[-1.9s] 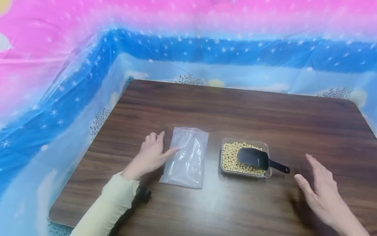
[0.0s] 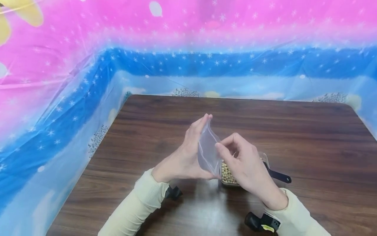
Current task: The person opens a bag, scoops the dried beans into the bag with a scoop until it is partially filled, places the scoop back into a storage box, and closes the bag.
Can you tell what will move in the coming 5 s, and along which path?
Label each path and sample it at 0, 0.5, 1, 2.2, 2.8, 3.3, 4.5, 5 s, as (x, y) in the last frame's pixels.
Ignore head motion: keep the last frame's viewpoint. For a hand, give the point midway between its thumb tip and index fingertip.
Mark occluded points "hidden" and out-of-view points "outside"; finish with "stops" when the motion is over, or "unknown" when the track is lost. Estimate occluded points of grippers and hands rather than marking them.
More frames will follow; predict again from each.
clear plastic zip bag: (209, 148) (210, 146) (199, 149) (206, 156) stops
black plastic scoop: (273, 174) (273, 174) (273, 174) (288, 166) (273, 168) (283, 161) (272, 135) (271, 136)
left hand: (208, 147) (208, 142) (199, 142) (205, 151) (203, 148) stops
right hand: (215, 144) (225, 142) (297, 151) (291, 160) (279, 166) (292, 161) (277, 128) (280, 128)

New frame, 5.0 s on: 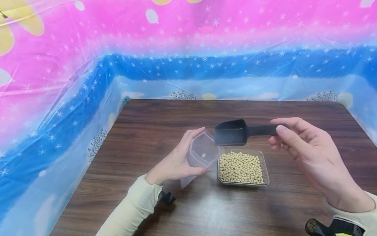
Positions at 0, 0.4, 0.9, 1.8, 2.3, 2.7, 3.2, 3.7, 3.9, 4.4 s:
black plastic scoop: (241, 132) (271, 157) (265, 165) (261, 164) (277, 143) (258, 135) (241, 136) (239, 136) (244, 135) (270, 163)
right hand: (270, 127) (287, 146) (278, 159) (277, 163) (298, 145) (285, 135) (267, 132) (266, 131) (273, 130) (283, 150)

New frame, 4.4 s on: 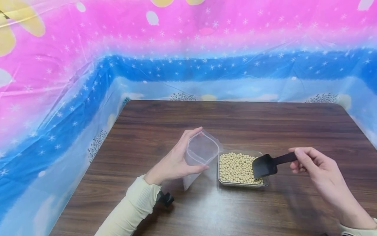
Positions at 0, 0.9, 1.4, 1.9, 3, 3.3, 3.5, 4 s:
black plastic scoop: (270, 164) (260, 169) (268, 158) (265, 125) (258, 135) (269, 163) (266, 166) (258, 168)
right hand: (283, 150) (274, 163) (286, 155) (291, 121) (279, 125) (274, 150) (274, 155) (270, 161)

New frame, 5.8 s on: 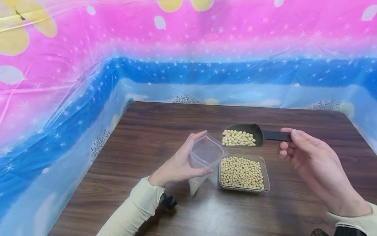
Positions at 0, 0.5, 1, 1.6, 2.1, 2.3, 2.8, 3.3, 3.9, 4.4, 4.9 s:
black plastic scoop: (253, 135) (245, 134) (246, 133) (241, 137) (272, 162) (267, 170) (258, 173) (259, 171) (271, 140) (247, 132) (241, 136)
right hand: (278, 133) (271, 130) (273, 128) (267, 132) (279, 150) (275, 159) (271, 166) (274, 166) (294, 139) (276, 128) (269, 131)

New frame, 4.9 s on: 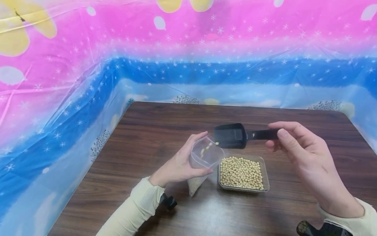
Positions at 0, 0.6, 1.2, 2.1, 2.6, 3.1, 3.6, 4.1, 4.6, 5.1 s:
black plastic scoop: (240, 136) (270, 166) (260, 173) (262, 167) (271, 139) (253, 132) (252, 131) (257, 130) (269, 171) (259, 174)
right hand: (267, 131) (274, 153) (273, 161) (278, 163) (293, 139) (283, 131) (282, 130) (285, 132) (276, 160) (271, 165)

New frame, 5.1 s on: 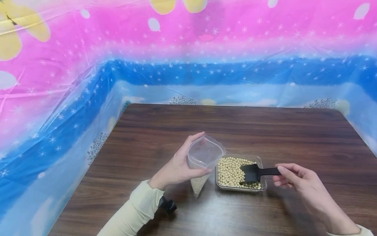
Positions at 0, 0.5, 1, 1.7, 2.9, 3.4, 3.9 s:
black plastic scoop: (256, 173) (255, 173) (258, 165) (263, 132) (240, 133) (257, 136) (264, 164)
right hand: (268, 165) (268, 167) (273, 165) (287, 136) (267, 129) (279, 131) (266, 154)

